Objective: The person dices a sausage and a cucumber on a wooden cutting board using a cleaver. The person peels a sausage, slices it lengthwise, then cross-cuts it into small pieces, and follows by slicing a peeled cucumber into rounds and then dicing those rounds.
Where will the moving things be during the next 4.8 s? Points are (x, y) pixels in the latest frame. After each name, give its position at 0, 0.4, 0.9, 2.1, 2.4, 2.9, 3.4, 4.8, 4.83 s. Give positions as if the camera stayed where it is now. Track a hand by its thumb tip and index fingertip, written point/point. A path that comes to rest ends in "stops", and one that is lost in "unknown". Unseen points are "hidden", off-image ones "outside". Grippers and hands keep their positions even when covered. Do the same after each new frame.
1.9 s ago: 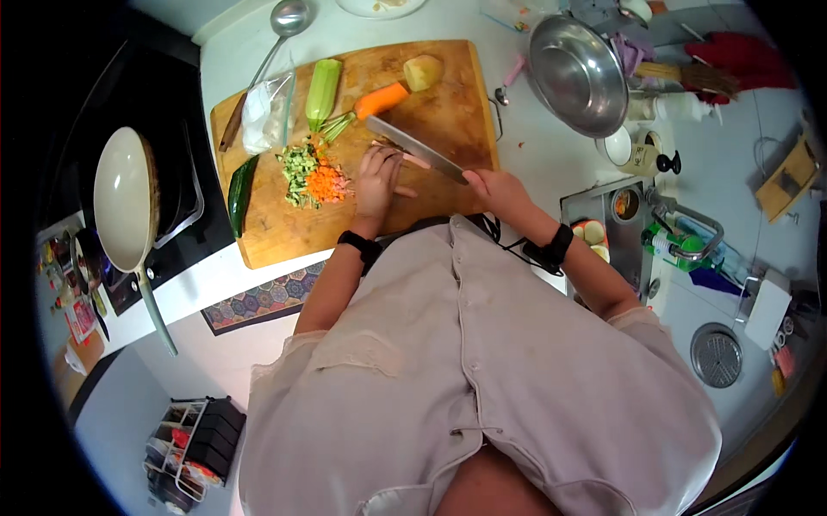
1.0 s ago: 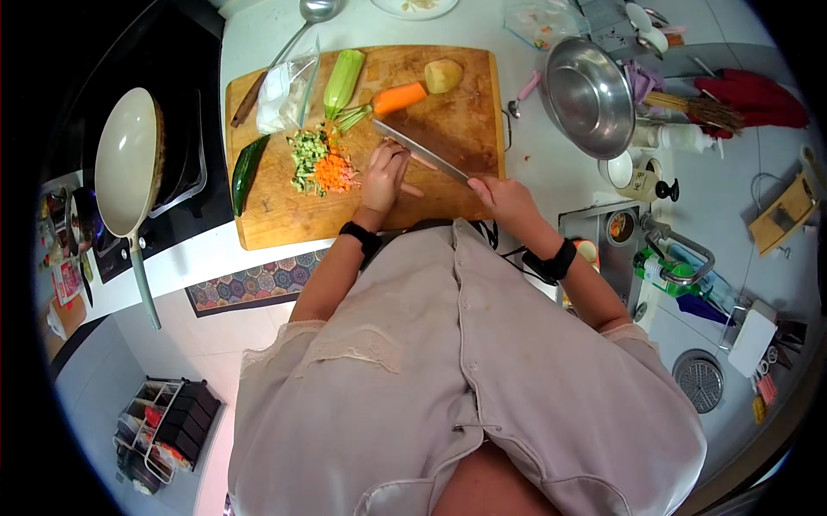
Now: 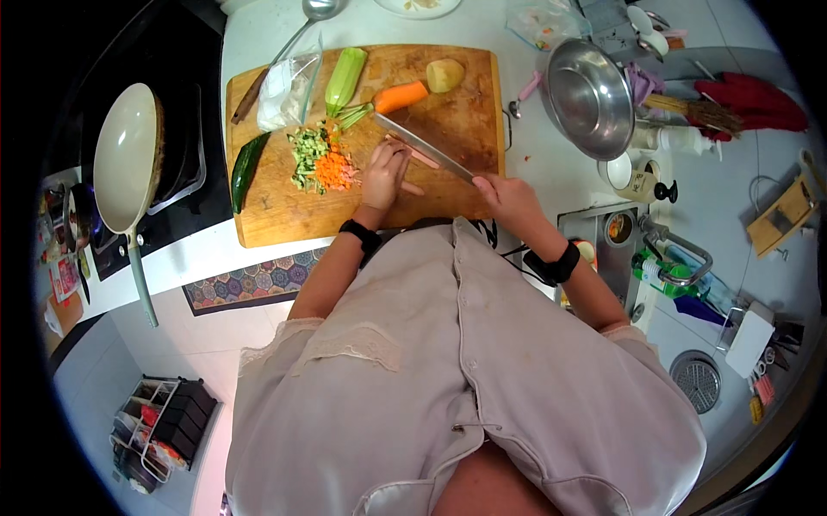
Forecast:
steel cleaver: (426, 148) (433, 162) (425, 212) (525, 194) (512, 188) (444, 181) (416, 180) (427, 165) (428, 164)
pink sausage strips: (416, 155) (435, 166) (435, 166) (452, 158) (459, 160) (449, 163) stops
pink sausage half: (411, 188) (414, 185) (417, 181) (392, 180) (392, 180) (406, 174) (400, 169) (388, 160) (388, 159)
left hand: (408, 162)/(407, 150) (350, 151)/(347, 142) (406, 190)/(399, 194) (404, 145)/(409, 144) (406, 146)/(411, 141) (389, 186)/(398, 176) (382, 183)/(385, 176) (380, 151)/(386, 135) (380, 150)/(386, 135)
right hand: (476, 180)/(486, 190) (489, 194)/(512, 192) (480, 228)/(509, 214) (542, 226)/(546, 231) (537, 226)/(540, 231) (491, 218)/(508, 227) (468, 207)/(492, 214) (483, 199)/(484, 223) (482, 199)/(484, 222)

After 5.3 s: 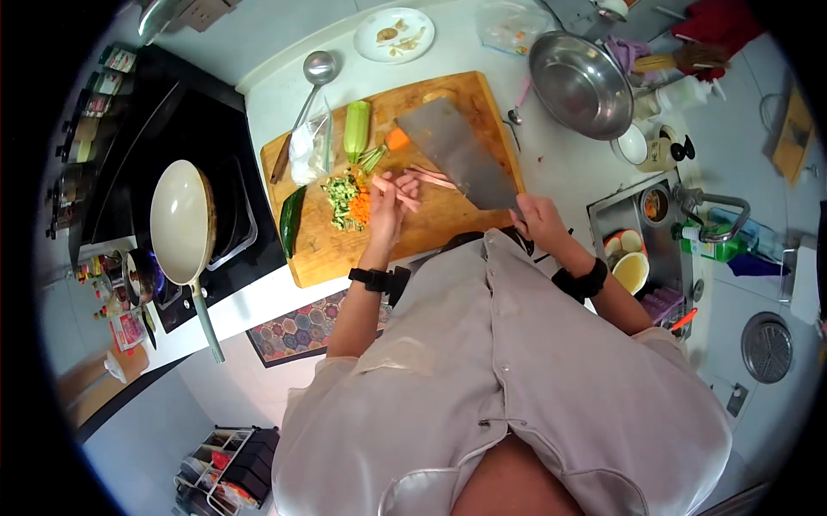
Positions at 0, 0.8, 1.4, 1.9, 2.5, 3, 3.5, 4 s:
steel cleaver: (457, 154) (499, 148) (469, 176) (445, 188) (436, 188) (433, 190) (433, 190) (460, 184)
pink sausage half: (399, 193) (416, 202) (412, 200) (414, 201) (422, 199) (423, 200) (425, 204) (420, 196)
left hand: (389, 182)/(393, 174) (406, 182)/(403, 186) (395, 178)/(389, 177) (410, 208)/(409, 201) (416, 199)/(412, 193) (415, 198)/(412, 193) (416, 201)/(416, 196) (403, 189)/(401, 183)
right hand: (514, 199)/(521, 216) (544, 197)/(537, 224) (517, 210)/(525, 226) (486, 210)/(497, 228) (475, 207)/(490, 226) (473, 208)/(485, 227) (471, 209)/(482, 228) (509, 214)/(525, 215)

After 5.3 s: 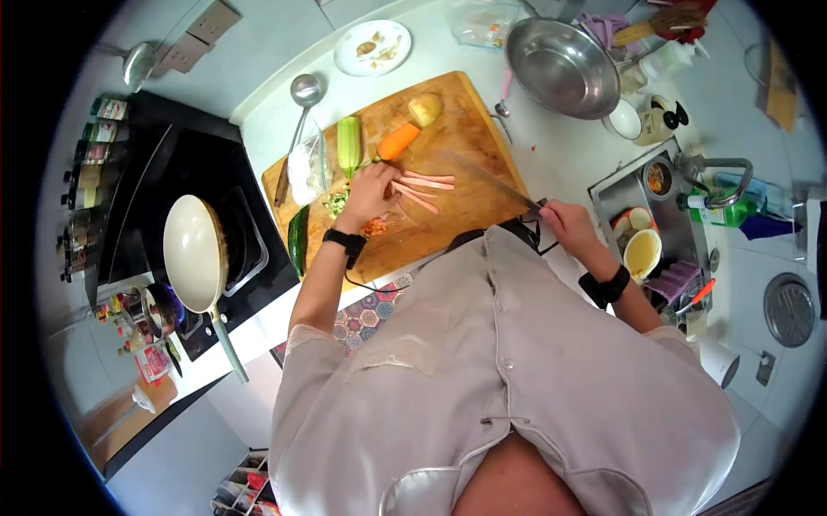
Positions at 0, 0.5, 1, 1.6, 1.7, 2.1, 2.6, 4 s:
steel cleaver: (491, 179) (483, 173) (481, 181) (490, 178) (491, 179) (488, 179) (478, 177) (458, 182)
left hand: (397, 196)/(402, 180) (397, 184)/(394, 181) (392, 193)/(397, 179) (414, 202)/(419, 187) (417, 202)/(422, 183) (432, 189)/(421, 175) (430, 193)/(412, 174) (435, 188)/(426, 182)
right hand: (538, 212)/(546, 217) (536, 211)/(542, 220) (530, 212)/(540, 225) (532, 205)/(541, 225) (532, 206)/(541, 226) (525, 207)/(536, 226) (513, 202)/(525, 221) (500, 210)/(520, 218)

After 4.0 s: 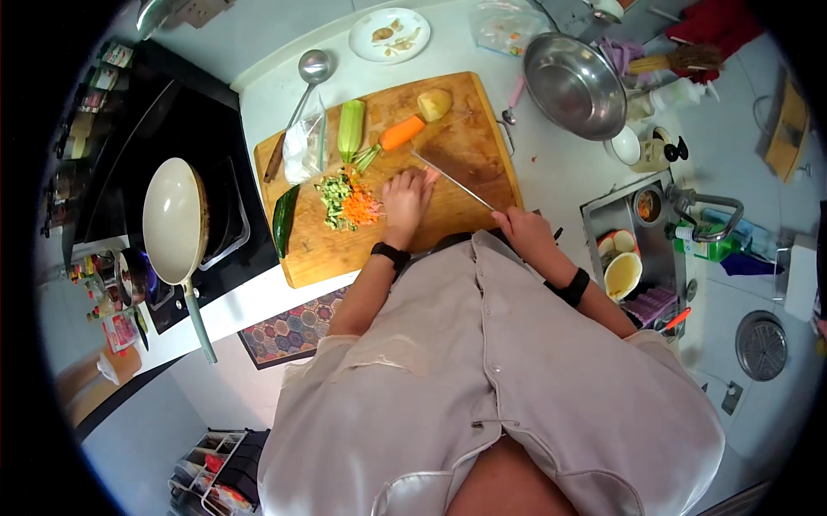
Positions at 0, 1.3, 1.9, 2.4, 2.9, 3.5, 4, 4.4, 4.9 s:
left hand: (431, 184)/(423, 177) (424, 188)/(421, 186) (427, 187)/(421, 186) (424, 195)/(421, 189) (423, 195)/(419, 189) (423, 193)/(419, 188) (422, 195)/(416, 189) (421, 193)/(416, 190) (417, 201)/(414, 195)
right hand: (495, 215)/(512, 226) (489, 218)/(508, 228) (488, 220)/(509, 231) (486, 219)/(506, 228) (483, 220)/(502, 229) (481, 219)/(500, 230) (481, 218)/(498, 231) (489, 209)/(504, 225) (477, 213)/(494, 225)

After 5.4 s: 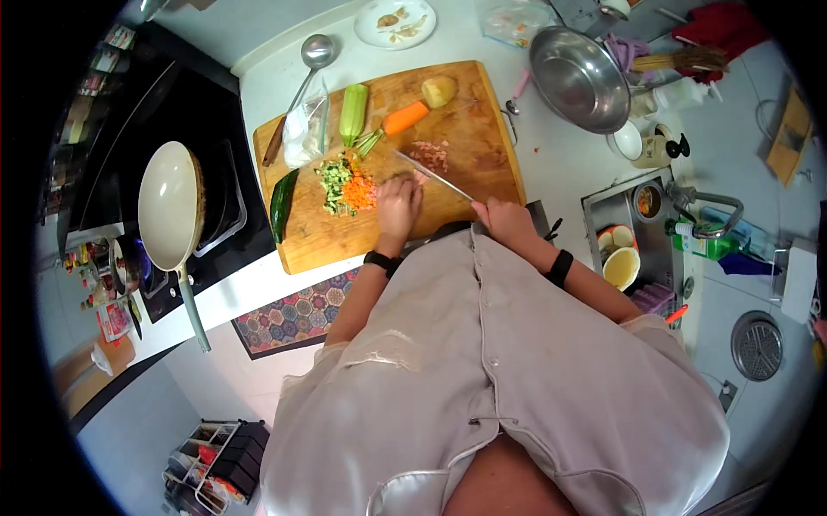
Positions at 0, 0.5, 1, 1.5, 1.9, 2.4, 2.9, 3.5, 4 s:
steel cleaver: (434, 175) (433, 180) (431, 178) (426, 184) (423, 191) (420, 191) (439, 191) (439, 215) (474, 149)
pink sausage strips: (419, 177) (418, 181) (415, 183) (410, 184) (404, 191) (426, 160) stops
left hand: (419, 186)/(414, 183) (417, 188)/(413, 186) (413, 193)/(411, 188) (417, 192)/(410, 191) (402, 198)/(396, 199) (399, 205)/(395, 201) (374, 193)/(371, 189) (410, 186)/(412, 163) (425, 213)/(431, 202)
right hand: (472, 207)/(492, 214) (472, 210)/(493, 217) (471, 205)/(492, 216) (467, 209)/(489, 215) (468, 213)/(491, 217) (464, 217)/(487, 220) (492, 213)/(515, 203) (491, 217)/(515, 202) (505, 189)/(519, 201)

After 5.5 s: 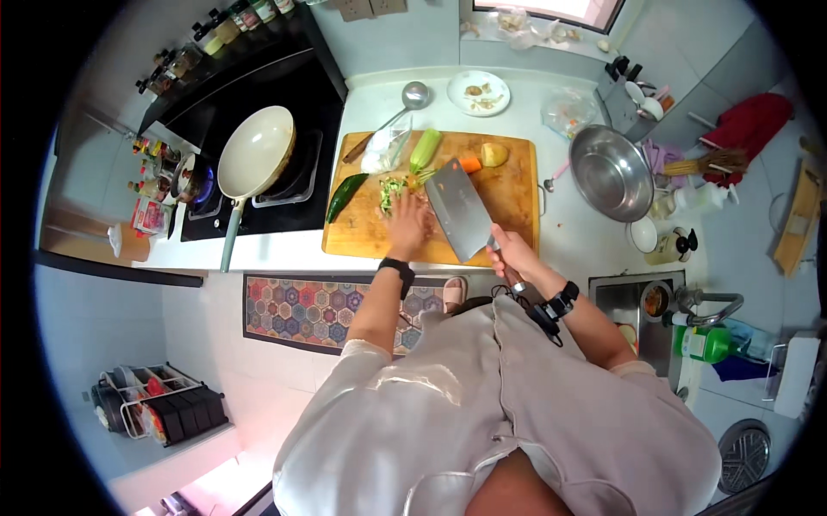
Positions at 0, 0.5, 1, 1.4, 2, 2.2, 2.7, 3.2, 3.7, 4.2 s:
steel cleaver: (459, 210) (467, 241) (488, 223) (488, 215) (482, 213) stops
dark green cucumber: (344, 195) (344, 195) (351, 187) (352, 193) (382, 216) (385, 213) (513, 173) (545, 174) (526, 189) (520, 183)
carrot with green stems: (469, 164) (469, 164) (469, 164) (469, 164) (469, 164) (469, 164) (469, 164) (468, 170) (517, 179) (534, 179)
clear plastic zip bag: (569, 112) (569, 112) (569, 112) (569, 112) (569, 112) (565, 107) (532, 174) (536, 185) (512, 194) (524, 191)
left hand: (425, 209)/(418, 190) (433, 234)/(445, 217) (352, 201)/(337, 180) (358, 203)/(344, 188) (387, 230)/(375, 210) (386, 224)/(375, 207) (514, 164)/(523, 171) (462, 180)/(465, 159) (522, 179)/(526, 176) (491, 166)/(494, 145)
right hand: (491, 226)/(489, 252) (511, 251)/(528, 240) (529, 249)/(545, 239) (525, 251)/(536, 240) (580, 128)/(594, 126) (581, 100)/(586, 97) (545, 175)/(530, 139) (562, 180)/(563, 146) (541, 183)/(528, 152) (563, 185)/(551, 149)

